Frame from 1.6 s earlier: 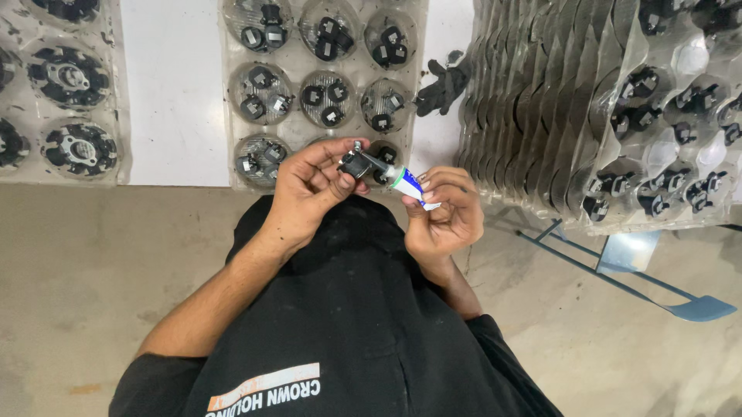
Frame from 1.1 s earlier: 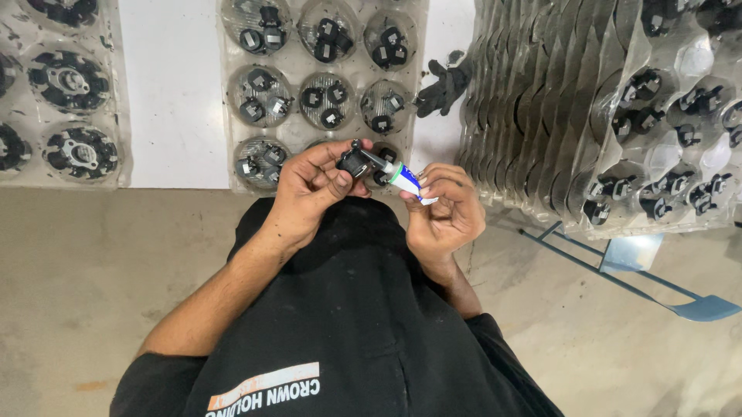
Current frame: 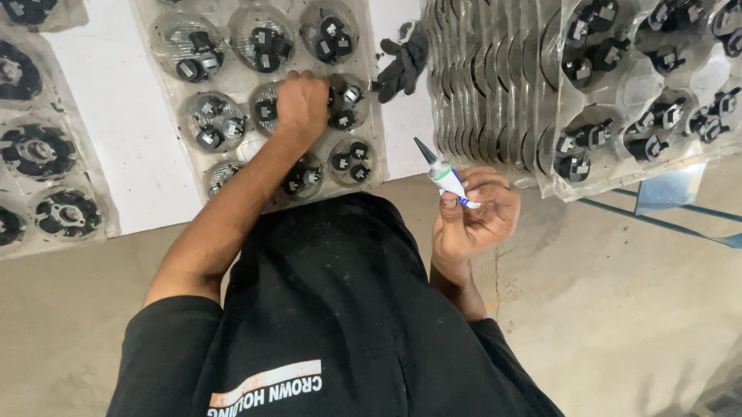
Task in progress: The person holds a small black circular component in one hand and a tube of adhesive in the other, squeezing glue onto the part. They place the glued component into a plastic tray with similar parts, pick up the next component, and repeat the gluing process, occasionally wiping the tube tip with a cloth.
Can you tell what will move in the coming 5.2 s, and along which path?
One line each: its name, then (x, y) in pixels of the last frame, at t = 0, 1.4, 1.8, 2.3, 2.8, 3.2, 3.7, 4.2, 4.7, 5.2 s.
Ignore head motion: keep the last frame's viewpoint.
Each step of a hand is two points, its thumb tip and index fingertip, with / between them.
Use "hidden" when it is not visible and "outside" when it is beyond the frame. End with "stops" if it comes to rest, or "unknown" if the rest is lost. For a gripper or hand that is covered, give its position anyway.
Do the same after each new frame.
white and blue glue tube: (446, 180) (354, 152) (330, 176) (335, 176) (336, 178) (340, 172) (342, 168) (339, 156) (421, 143) (446, 147)
small black round component: (351, 95) (286, 132) (280, 147) (281, 155) (282, 152) (294, 155) (304, 159) (301, 149) (345, 102) (352, 96)
left hand: (320, 105)/(321, 93) (304, 146)/(279, 112) (289, 162)/(266, 125) (290, 170)/(265, 134) (289, 169)/(267, 133) (295, 174)/(281, 134) (293, 174)/(297, 140) (282, 164)/(300, 136) (350, 120)/(336, 99) (358, 109)/(345, 83)
right hand: (448, 191)/(475, 196) (355, 161)/(374, 165) (335, 179)/(352, 191) (341, 174)/(355, 185) (344, 177)/(358, 188) (341, 175)/(361, 182) (344, 169)/(363, 177) (346, 160)/(362, 162) (421, 152)/(447, 155) (455, 158)/(472, 152)

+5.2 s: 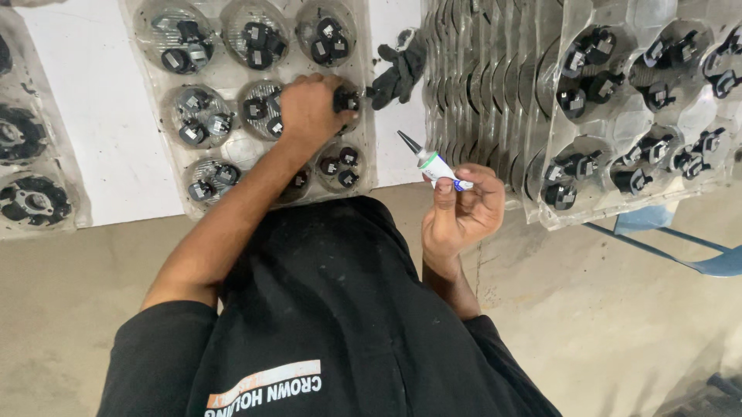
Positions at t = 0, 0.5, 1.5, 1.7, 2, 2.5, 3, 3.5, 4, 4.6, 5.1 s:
white and blue glue tube: (436, 168) (388, 151) (224, 234) (215, 243) (209, 245) (202, 252) (203, 245) (206, 239) (208, 233) (274, 196) (298, 179)
small black round component: (176, 60) (173, 57) (162, 188) (154, 202) (149, 211) (144, 212) (165, 210) (180, 215) (173, 210) (149, 58) (139, 52)
small black round component: (189, 31) (189, 31) (189, 31) (189, 31) (189, 31) (189, 31) (189, 31) (189, 31) (189, 31) (189, 31) (183, 61)
left hand: (350, 116)/(338, 88) (182, 64)/(156, 41) (181, 199)/(155, 157) (174, 211)/(146, 171) (165, 224)/(139, 182) (163, 227)/(135, 184) (172, 228)/(160, 185) (172, 233)/(193, 195) (161, 223)/(193, 190) (155, 78)/(131, 52) (174, 42)/(159, 26)
right hand: (444, 180)/(462, 176) (385, 166)/(405, 155) (220, 239)/(239, 247) (210, 247)/(227, 256) (209, 244)/(223, 256) (203, 251)/(218, 266) (198, 249)/(215, 265) (214, 238)/(217, 260) (214, 232)/(224, 252) (273, 204)/(294, 209) (296, 188)/(318, 188)

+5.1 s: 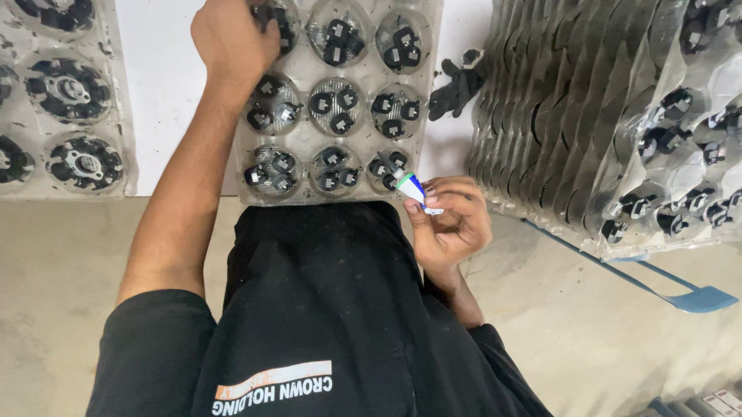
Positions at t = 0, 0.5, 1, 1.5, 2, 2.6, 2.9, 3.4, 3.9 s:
white and blue glue tube: (410, 188) (411, 184) (371, 176) (343, 206) (341, 217) (345, 221) (358, 219) (353, 213) (355, 200)
small black round component: (243, 33) (242, 24) (242, 17) stops
small black round component: (275, 50) (276, 90) (278, 140) (275, 169) (286, 177) (289, 176) (303, 186) (309, 189) (304, 179)
left hand: (267, 28)/(258, 11) (311, 4)/outside (290, 155)/(254, 123) (285, 181)/(272, 143) (295, 194)/(285, 149) (297, 197)/(287, 150) (306, 200)/(308, 161) (302, 198)/(318, 166) (299, 190)/(316, 159)
right hand: (405, 195)/(431, 199) (415, 196)/(440, 190) (366, 185)/(394, 187) (338, 207)/(362, 221) (347, 215)/(359, 232) (351, 221)/(364, 236) (355, 225)/(382, 232) (353, 212)/(374, 227) (352, 206)/(376, 213)

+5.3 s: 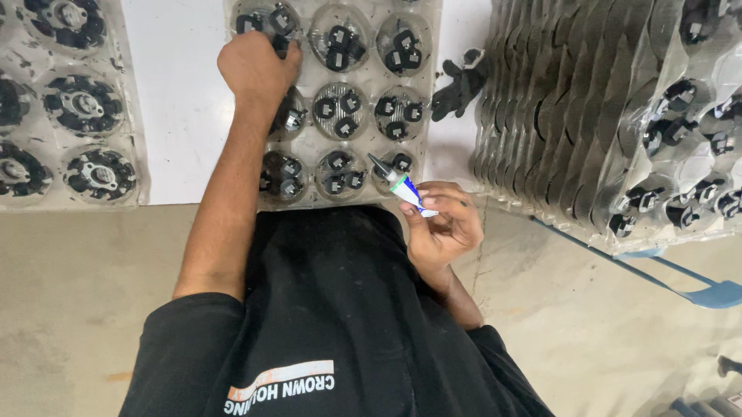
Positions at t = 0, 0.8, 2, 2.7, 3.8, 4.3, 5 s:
white and blue glue tube: (407, 191) (351, 203) (350, 212) (360, 211) (391, 202) (406, 190) (419, 189)
small black round component: (281, 46) (285, 167) (298, 172) (321, 188) (285, 66) (271, 53) (277, 52)
left hand: (296, 42)/(266, 56) (303, 174)/(292, 135) (311, 188)/(303, 146) (317, 198)/(325, 169) (290, 77)/(277, 56) (288, 58)/(257, 56) outside
right hand: (404, 201)/(429, 202) (349, 210)/(371, 215) (353, 212)/(372, 225) (362, 210)/(379, 225) (389, 211)/(411, 213) (405, 200)/(427, 200) (421, 200)/(443, 196)

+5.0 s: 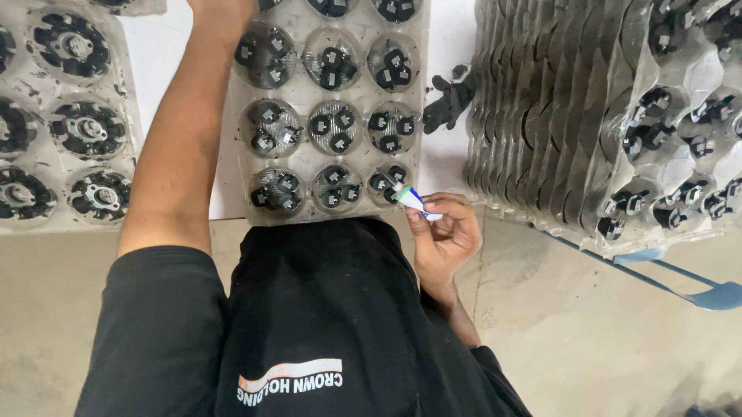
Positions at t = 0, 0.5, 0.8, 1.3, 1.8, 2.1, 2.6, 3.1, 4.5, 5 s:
white and blue glue tube: (410, 199) (378, 196) (346, 211) (343, 233) (349, 236) (350, 236) (351, 229) (365, 229) (390, 210) (387, 208)
small black round component: hidden (246, 16) (269, 124) (299, 184) (304, 194) (304, 191) (310, 189) (326, 200) hidden hidden
left hand: (255, 19)/(243, 6) (259, 33)/(234, 6) (296, 136)/(281, 105) (304, 199)/(294, 162) (307, 210)/(302, 172) (307, 210)/(302, 172) (315, 207)/(313, 169) (321, 213)/(330, 182) unknown
right hand: (413, 210)/(433, 205) (377, 210)/(398, 201) (341, 220)/(367, 219) (338, 231)/(361, 244) (348, 233)/(364, 247) (349, 233)/(365, 248) (348, 231)/(369, 242) (364, 225)/(383, 241) (386, 215)/(409, 219) (382, 213)/(406, 221)

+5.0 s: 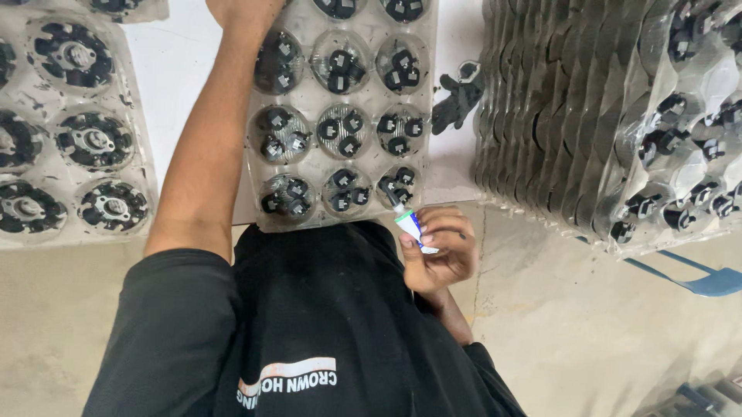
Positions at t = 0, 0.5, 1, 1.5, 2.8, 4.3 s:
white and blue glue tube: (409, 225) (400, 222) (388, 218) (374, 272) (371, 272) (387, 255)
small black round component: hidden hidden (287, 162) (323, 222) (329, 220) (348, 227)
right hand: (404, 229)/(429, 238) (400, 229)/(424, 232) (378, 228)/(401, 238) (364, 282)/(393, 285) (367, 272)/(390, 284) (389, 251)/(403, 275)

